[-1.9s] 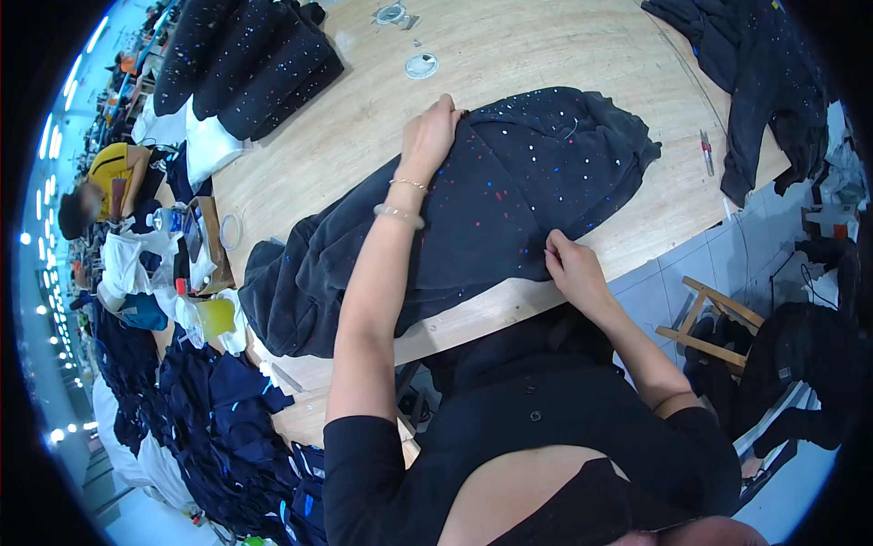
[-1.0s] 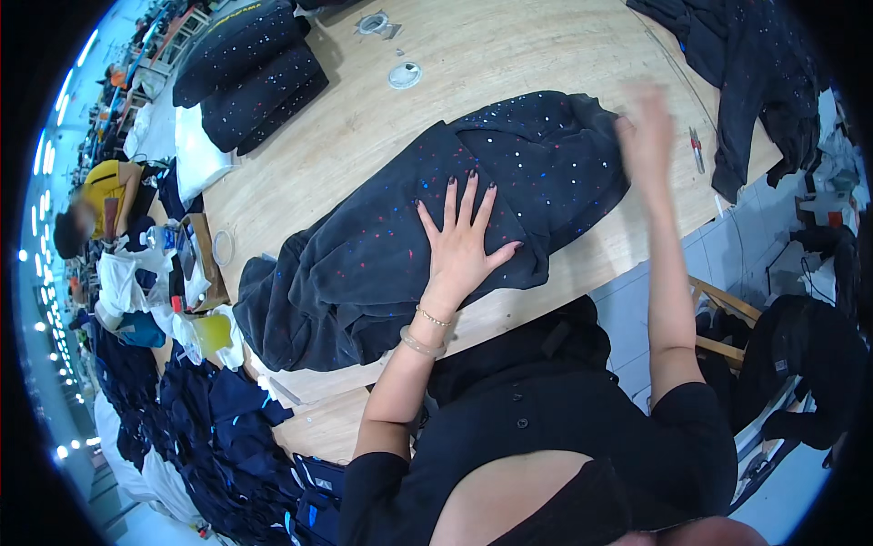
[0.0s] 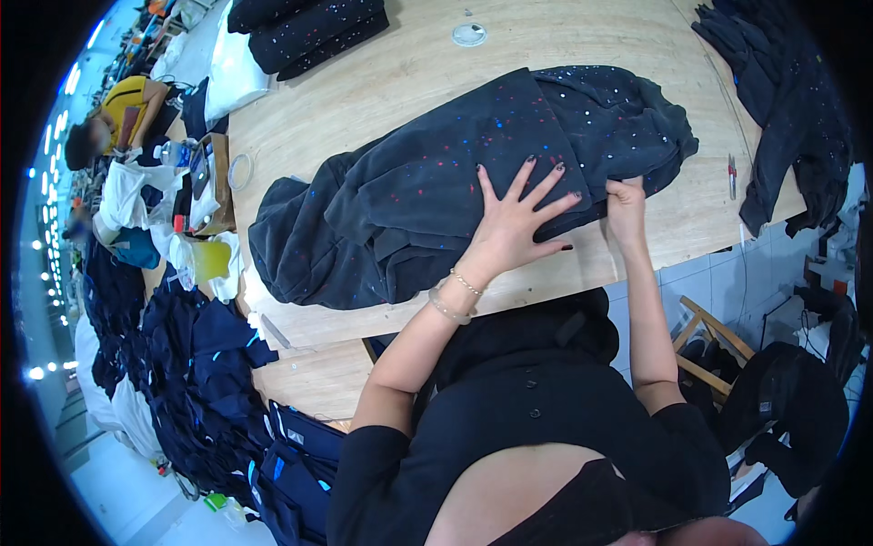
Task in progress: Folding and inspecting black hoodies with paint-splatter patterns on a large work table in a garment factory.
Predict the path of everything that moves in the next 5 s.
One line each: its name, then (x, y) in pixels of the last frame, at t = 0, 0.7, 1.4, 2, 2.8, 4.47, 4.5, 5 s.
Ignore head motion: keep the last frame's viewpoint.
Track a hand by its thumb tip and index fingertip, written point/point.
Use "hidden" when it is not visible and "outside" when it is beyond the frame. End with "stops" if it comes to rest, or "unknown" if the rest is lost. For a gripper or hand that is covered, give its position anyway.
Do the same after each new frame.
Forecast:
black paint-splatter hoodie: (464, 184) (437, 198) (488, 167) (431, 190) (434, 194) (498, 160) (505, 158) (477, 163)
left hand: (559, 240)/(573, 194) (289, 299)/(270, 301) (337, 190)/(336, 166) (360, 275)/(377, 251) (384, 282)/(386, 252) (397, 286)/(385, 262) (397, 279)/(382, 258) (428, 240)/(414, 231)
right hand: (603, 187)/(591, 177) (526, 167)/(521, 129) (527, 168)/(523, 129) (527, 170)/(524, 131) (391, 227)/(374, 197) (564, 95)/(574, 105) (565, 104)/(576, 113) (482, 107)/(491, 98)

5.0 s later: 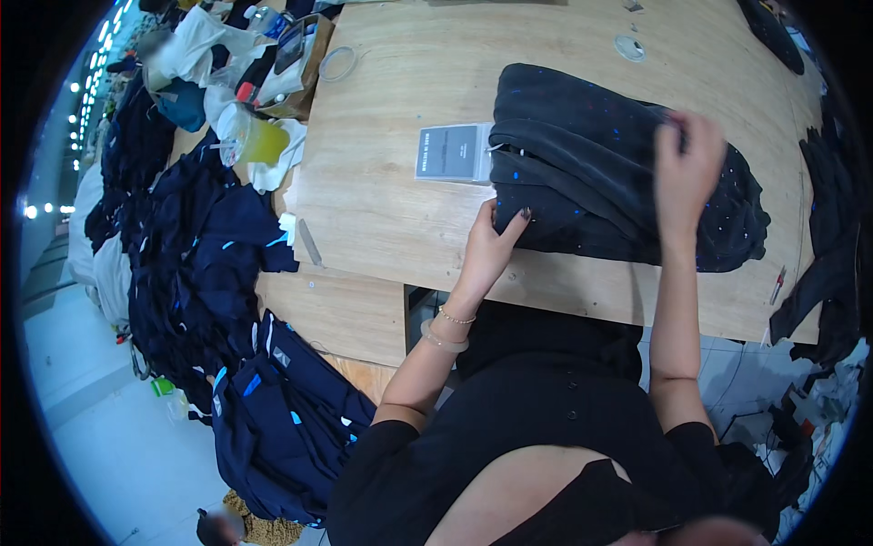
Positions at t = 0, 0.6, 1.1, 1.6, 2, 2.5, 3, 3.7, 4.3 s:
black paint-splatter hoodie: (614, 171) (624, 168) (627, 174) (631, 180) (626, 181) (635, 179) (625, 176) (638, 184) (619, 186)
left hand: (527, 215)/(511, 200) (531, 218)/(498, 183) (503, 150)/(508, 125) (496, 158)/(501, 147) (511, 55)/(520, 64) (542, 123)/(529, 101) (507, 242)/(541, 228) (641, 141)/(619, 74) unknown
right hand: (651, 129)/(659, 126) (493, 131)/(494, 125) (576, 154)/(572, 135) (660, 229)/(641, 194) (687, 134)/(691, 142) (697, 158)/(697, 162) (702, 156)/(697, 162) (691, 155)/(687, 163) (752, 203)/(747, 219)

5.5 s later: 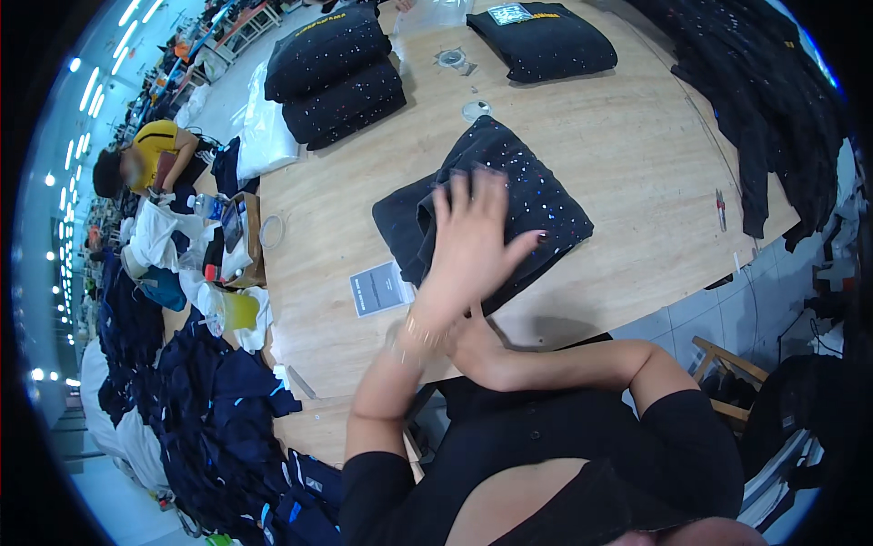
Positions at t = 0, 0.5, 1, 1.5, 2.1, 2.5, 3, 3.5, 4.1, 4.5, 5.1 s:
left hand: (518, 246)/(492, 190) (508, 246)/(459, 177) (472, 193)/(448, 192) (416, 188)/(419, 193) (444, 261)/(427, 250) (431, 251)/(452, 261) (410, 139)/(422, 161) (383, 159)/(389, 157) (437, 258)/(442, 255) (445, 254)/(440, 246) (455, 258)/(459, 255)
right hand: (451, 344)/(441, 316) (486, 151)/(479, 137) (531, 138)/(540, 116) (541, 152)/(543, 163) (562, 205)/(565, 206) (564, 207)/(565, 215) (473, 237)/(465, 200) (476, 241)/(464, 207) (534, 235)/(532, 196) (498, 149)/(482, 132) (573, 208)/(569, 211)

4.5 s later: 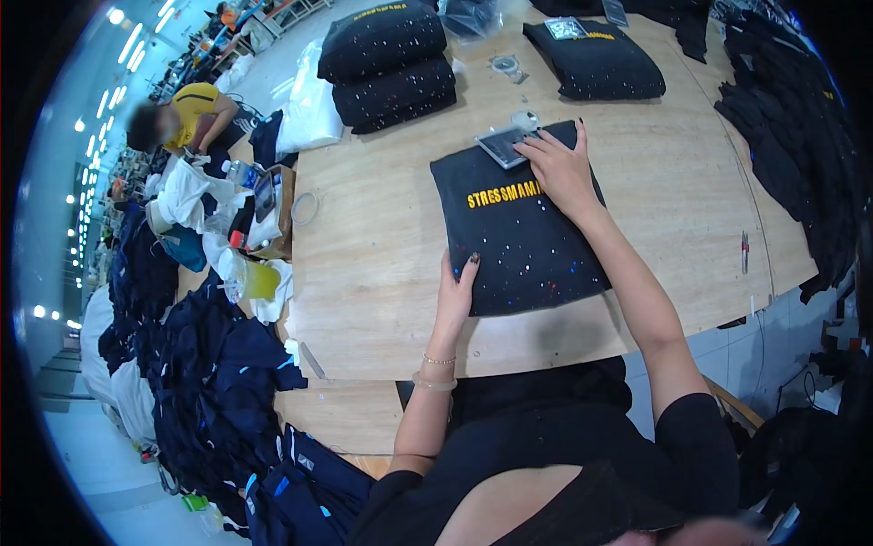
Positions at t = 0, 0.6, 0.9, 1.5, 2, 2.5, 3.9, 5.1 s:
black paint-splatter hoodie: (518, 221) (520, 224) (504, 178) (361, 39) (357, 19) stops
black paint-splatter hoodie: hidden hidden hidden hidden hidden (801, 149) (829, 166) (839, 246)
left hand: (470, 257)/(465, 249) (479, 263)/(483, 260) (453, 213)/(454, 204) (309, 51)/(312, 68) (296, 75)/(299, 79) (546, 198)/(549, 185) (697, 264)/(703, 229) (788, 114)/(795, 117)
right hand: (535, 162)/(522, 143) (599, 229)/(594, 232) (613, 176)/(594, 178) (409, 2)/(420, 11) (429, 19)/(435, 35) (631, 219)/(627, 214) (774, 129)/(771, 134) (778, 277)/(761, 269)

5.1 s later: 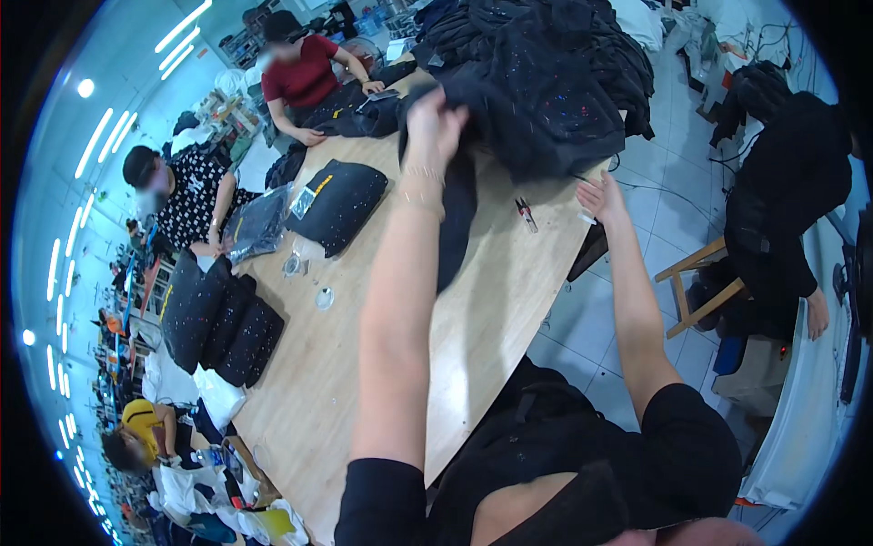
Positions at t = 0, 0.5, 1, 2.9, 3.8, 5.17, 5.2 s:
black paint-splatter hoodie: (525, 116) (235, 152) (345, 389) (245, 379) (381, 377) (341, 388) (342, 383)
right hand: (598, 166)/(585, 177) outside (440, 244)/(432, 212) (481, 120)/(469, 104) (525, 252)/(525, 240) (503, 221)/(496, 217) (487, 212)/(484, 208)

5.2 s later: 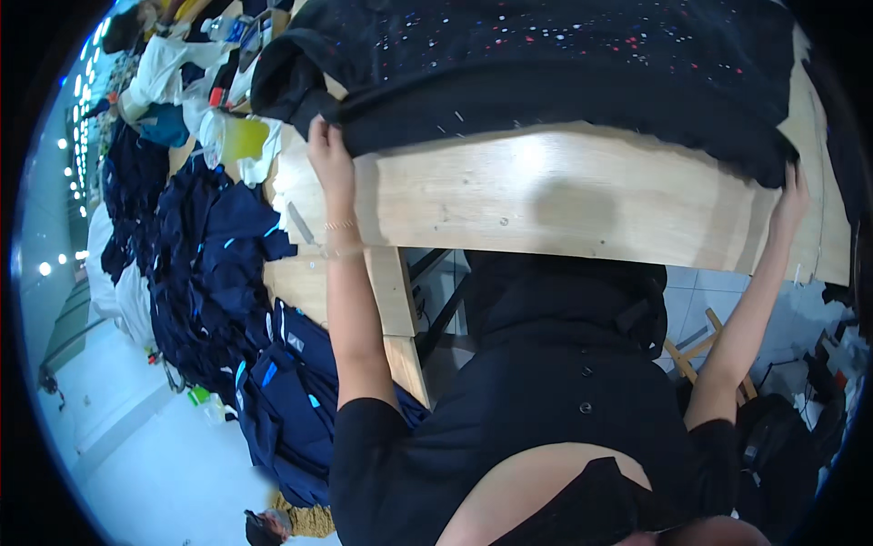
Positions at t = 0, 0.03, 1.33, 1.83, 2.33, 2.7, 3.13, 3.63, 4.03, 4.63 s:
black paint-splatter hoodie: (532, 48) (536, 44) (582, 66) (628, 90) (585, 77) (593, 71) (593, 73) (595, 73) (599, 75) (578, 70)
red thread snips: (801, 208) (801, 208) (801, 208) (801, 208) (801, 208) (795, 189) (778, 197) (733, 190) (734, 187) (727, 127)
left hand: (357, 134)/(363, 118) (346, 118)/(349, 106) (339, 186)/(346, 183) (583, 160)/(594, 152) (720, 181)/(719, 178) (717, 165)/(714, 164) (717, 170)/(718, 168) (718, 163)/(718, 161) (721, 134)/(722, 129) (674, 62)/(671, 62)
right hand: (787, 181)/(784, 168) (786, 157)/(783, 148) (784, 230)/(775, 223) (755, 181)/(762, 157) (787, 204)/(784, 191) (792, 192)/(798, 195) (782, 206)/(779, 202) (732, 195)/(737, 189) (731, 192)/(737, 186) (725, 130)/(732, 125)

